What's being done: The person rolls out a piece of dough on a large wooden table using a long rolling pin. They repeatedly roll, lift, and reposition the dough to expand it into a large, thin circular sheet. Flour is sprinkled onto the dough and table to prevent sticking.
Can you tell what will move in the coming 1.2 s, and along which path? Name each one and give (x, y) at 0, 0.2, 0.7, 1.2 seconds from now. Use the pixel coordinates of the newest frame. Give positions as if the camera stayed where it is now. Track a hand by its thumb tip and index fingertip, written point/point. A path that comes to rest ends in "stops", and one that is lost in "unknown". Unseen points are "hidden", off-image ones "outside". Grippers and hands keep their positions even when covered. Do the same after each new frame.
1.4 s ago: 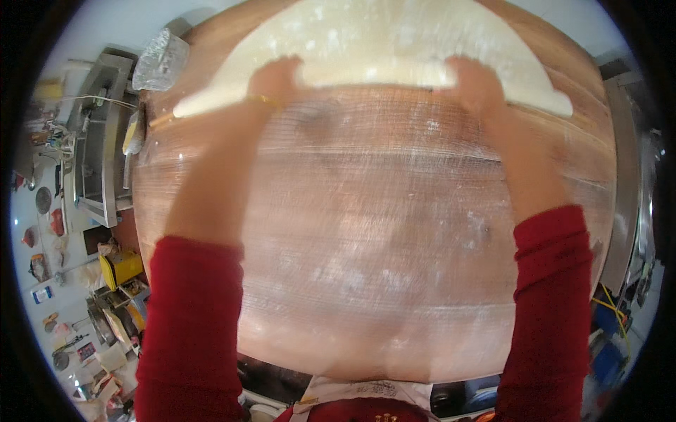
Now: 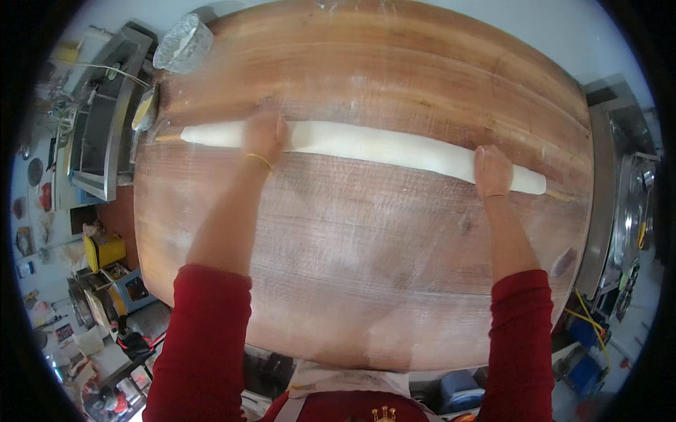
pale dough sheet: (372, 145) (368, 172) (354, 314) (366, 236)
long wooden rolling pin: (372, 145) (368, 172) (352, 313) (364, 235)
left hand: (287, 121)/(285, 119) (278, 155)/(271, 156) (316, 308)/(312, 297) (360, 217)/(358, 205)
right hand: (471, 138)/(476, 147) (477, 190)/(480, 195) (405, 320)/(413, 311) (384, 217)/(389, 213)

